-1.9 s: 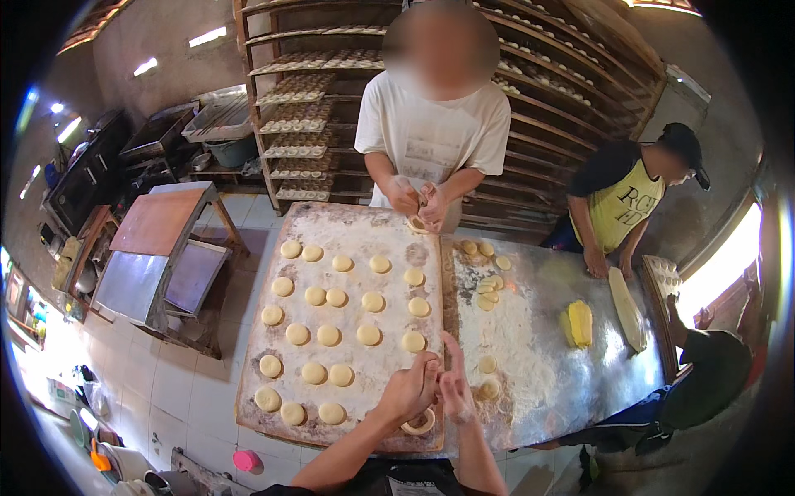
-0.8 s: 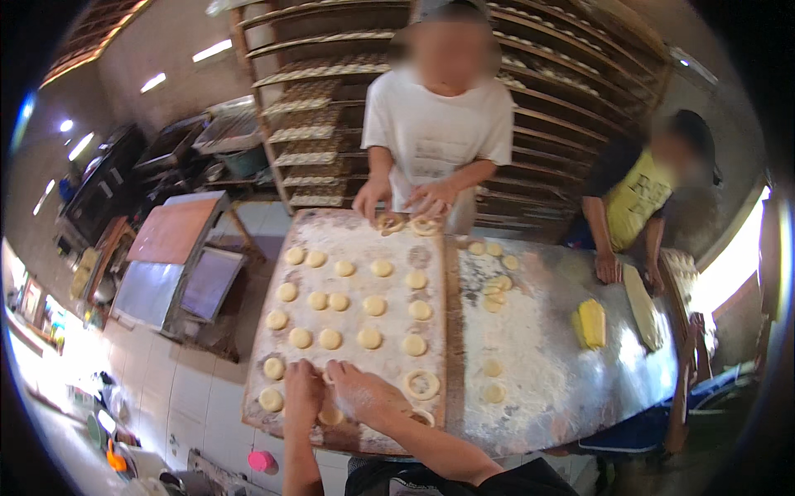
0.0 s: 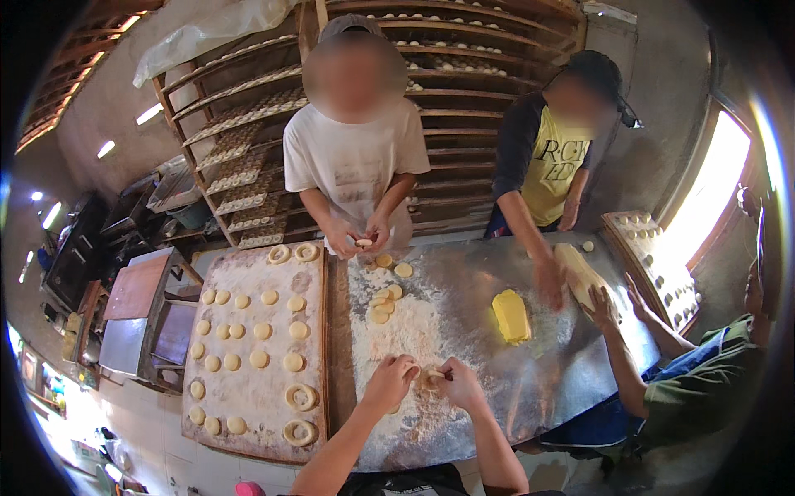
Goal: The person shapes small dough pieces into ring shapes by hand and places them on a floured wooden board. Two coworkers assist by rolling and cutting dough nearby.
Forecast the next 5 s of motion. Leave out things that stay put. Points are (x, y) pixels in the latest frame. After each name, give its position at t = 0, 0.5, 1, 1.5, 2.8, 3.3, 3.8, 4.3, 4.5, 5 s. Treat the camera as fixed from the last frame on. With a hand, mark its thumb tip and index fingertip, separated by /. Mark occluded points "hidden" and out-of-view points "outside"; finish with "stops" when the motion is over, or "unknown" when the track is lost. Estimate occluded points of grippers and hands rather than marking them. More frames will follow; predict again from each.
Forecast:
small pale dough piece: (432, 376) (400, 384) (355, 408) (288, 409) (272, 395) stops
small pale dough piece: (236, 424) (236, 424) (236, 424) (236, 424) (236, 424) (237, 425) (345, 409) (443, 396) (440, 394) (381, 399)
left hand: (418, 370)/(412, 361) (395, 387)/(390, 371) (341, 400)/(329, 382) (273, 398)/(277, 391) (271, 391)/(252, 365) (222, 413)/(216, 406) (234, 432)/(223, 424) (424, 404)/(425, 391) (437, 401)/(432, 391) (371, 400)/(368, 380)
right hand: (431, 381)/(439, 375) (395, 374)/(405, 337) (361, 381)/(344, 363) (292, 388)/(284, 383) (285, 396)/(279, 357) (255, 430)/(254, 418) (350, 413)/(350, 400) (444, 400)/(451, 395) (443, 399)/(453, 389) (394, 401)/(382, 377)

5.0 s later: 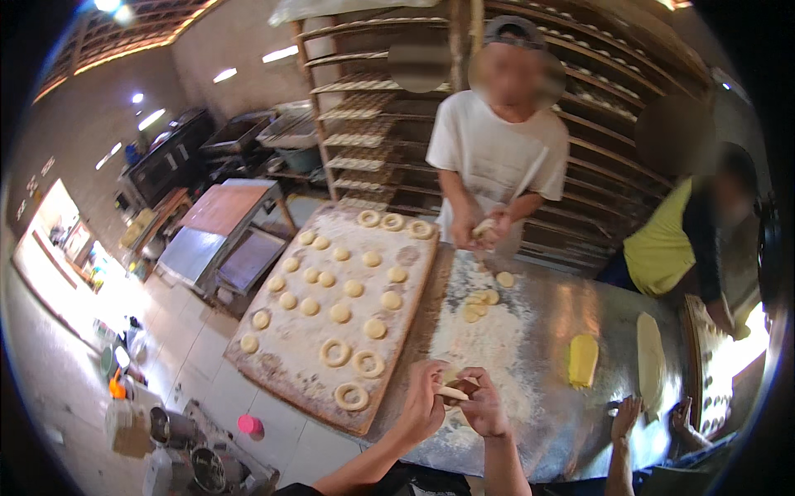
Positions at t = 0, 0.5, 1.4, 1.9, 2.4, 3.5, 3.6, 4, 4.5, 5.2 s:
small pale dough piece: (452, 392) (357, 381) (313, 362) (319, 384) stops
small pale dough piece: (261, 319) (261, 319) (261, 319) (261, 319) (261, 319) (501, 402) (499, 401) (485, 403) (444, 395) (343, 373)
small pale dough piece: (248, 343) (248, 343) (248, 343) (248, 343) (248, 343) (446, 428) stops
left hand: (439, 390)/(447, 370) (365, 376)/(368, 371) (320, 355)/(323, 351) (322, 378)/(313, 352) (323, 382)/(314, 352) (442, 430)/(454, 421) (447, 426)/(458, 411) (483, 410)/(480, 397) (438, 393)/(436, 369) (345, 370)/(347, 363)
right hand: (462, 399)/(460, 372) (359, 400)/(368, 362) (325, 358)/(343, 340) (342, 380)/(354, 353) (331, 375)/(340, 349) (496, 405)/(507, 397) (500, 400)/(513, 394) (482, 408)/(497, 392) (466, 393)/(454, 375) (349, 373)/(348, 357)

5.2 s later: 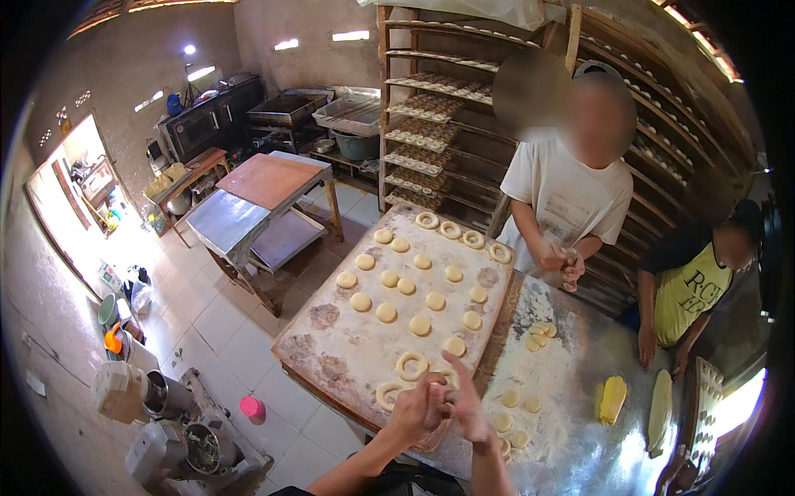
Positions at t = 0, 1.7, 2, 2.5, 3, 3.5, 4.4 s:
small pale dough piece: (445, 394) (363, 386) (362, 381) stops
small pale dough piece: (502, 446) (502, 446) (502, 446) (505, 448) (526, 437) (532, 423) (402, 385)
left hand: (440, 390)/(439, 382) (360, 386)/(353, 351) (358, 381)/(349, 348) (477, 425)/(479, 411) (520, 445)/(517, 431) (520, 419)/(524, 397) (408, 379)/(407, 370)
right hand: (450, 395)/(441, 376) (373, 392)/(381, 353) (384, 390)/(398, 355) (503, 451)/(509, 444) (523, 439)/(535, 429) (560, 413)/(544, 394) (411, 374)/(414, 344)

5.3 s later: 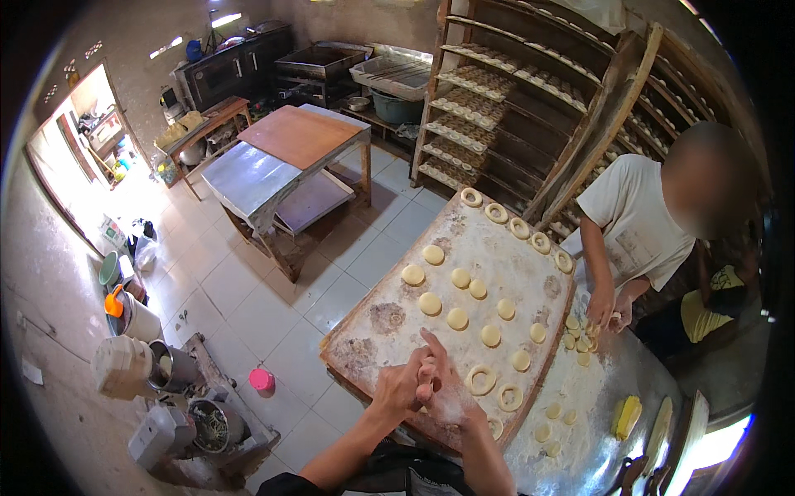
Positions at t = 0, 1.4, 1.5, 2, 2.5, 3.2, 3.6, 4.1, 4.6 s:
small pale dough piece: (553, 448) (553, 448) (553, 448) (552, 447) (568, 449) (559, 432) (540, 423) (439, 384) (385, 343)
small pale dough piece: (425, 378) (394, 371) stops
left hand: (427, 366)/(429, 356) (384, 372)/(375, 331) (382, 371)/(374, 332) (498, 403)/(504, 385) (564, 454)/(561, 445) (546, 426)/(550, 416) (536, 426)/(530, 414) (438, 377)/(438, 368) (383, 339)/(382, 329)
right hand: (429, 379)/(418, 377) (398, 369)/(409, 330) (410, 376)/(424, 339) (553, 451)/(559, 443) (559, 456)/(570, 446) (576, 426)/(565, 413) (561, 419)/(540, 397) (441, 387)/(430, 372) (386, 343)/(379, 312)

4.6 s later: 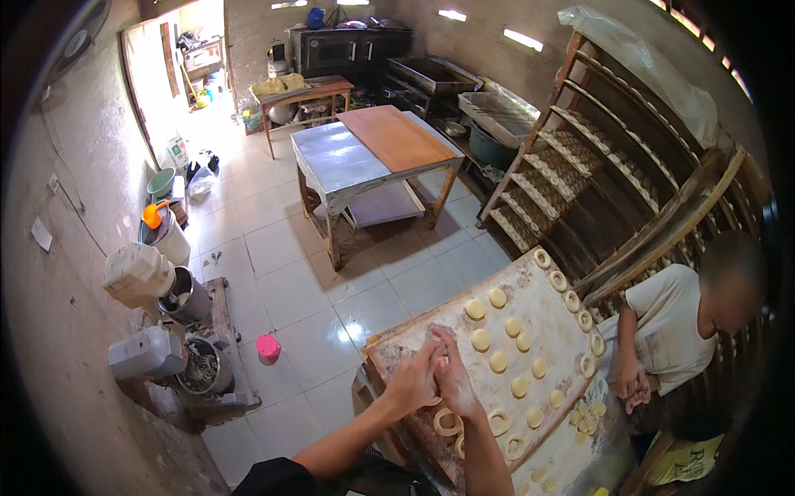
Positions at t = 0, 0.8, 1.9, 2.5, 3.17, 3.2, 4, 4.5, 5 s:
small pale dough piece: (549, 485) hidden outside (555, 492) (522, 457) (518, 452) (516, 412) (514, 396) (482, 396)
small pale dough piece: (440, 360) (408, 358) stops
left hand: (437, 355)/(438, 346) (396, 356)/(392, 326) outside (549, 495)/(565, 484) (527, 450)/(525, 443) (526, 446)/(523, 441) (512, 388)/(507, 389) (520, 376)/(512, 370) (470, 394)/(481, 364)
right hand: (445, 360)/(441, 330) (419, 373)/(442, 344) outside outside/(566, 481) (541, 456)/(541, 430) (530, 450)/(537, 427) (530, 405)/(533, 379) (531, 383)/(523, 378) (478, 404)/(511, 378)

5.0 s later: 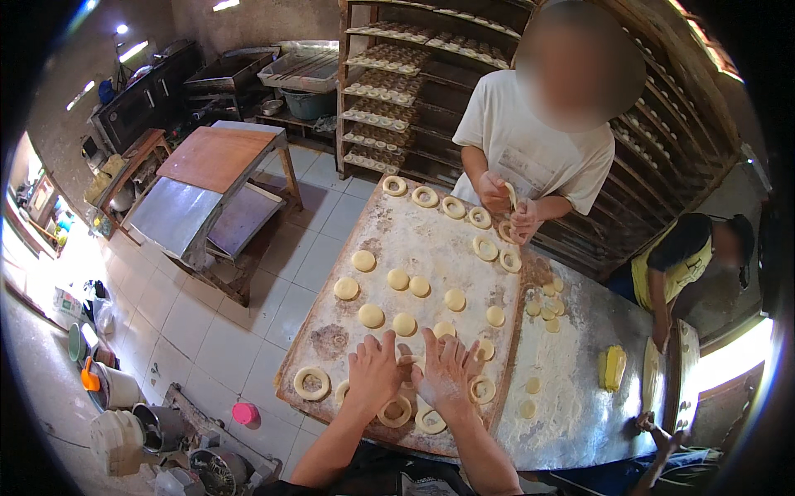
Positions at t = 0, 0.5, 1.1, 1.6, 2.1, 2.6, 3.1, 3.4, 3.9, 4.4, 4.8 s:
small pale dough piece: (527, 409) (521, 413) (515, 416) (546, 412) (546, 409) (513, 407) (436, 384) (419, 381) (376, 360) stops
left hand: (401, 368)/(390, 336) (410, 367)/(398, 335) (507, 422)/(501, 410) (540, 417)/(535, 411) (533, 408)/(552, 390) (508, 402)/(505, 391) (426, 375)/(430, 367) (398, 362)/(395, 349) (366, 315)/(348, 298) (365, 356)/(345, 317) outside
right hand: (417, 371)/(430, 330) (525, 396)/(533, 383) (511, 413)/(517, 404) (546, 416)/(553, 406) (539, 415)/(531, 394) (530, 408)/(511, 376) (447, 389)/(440, 357) (447, 358)/(418, 327) (388, 322)/(412, 300) (373, 357)/(387, 315) (525, 385)/(527, 379)

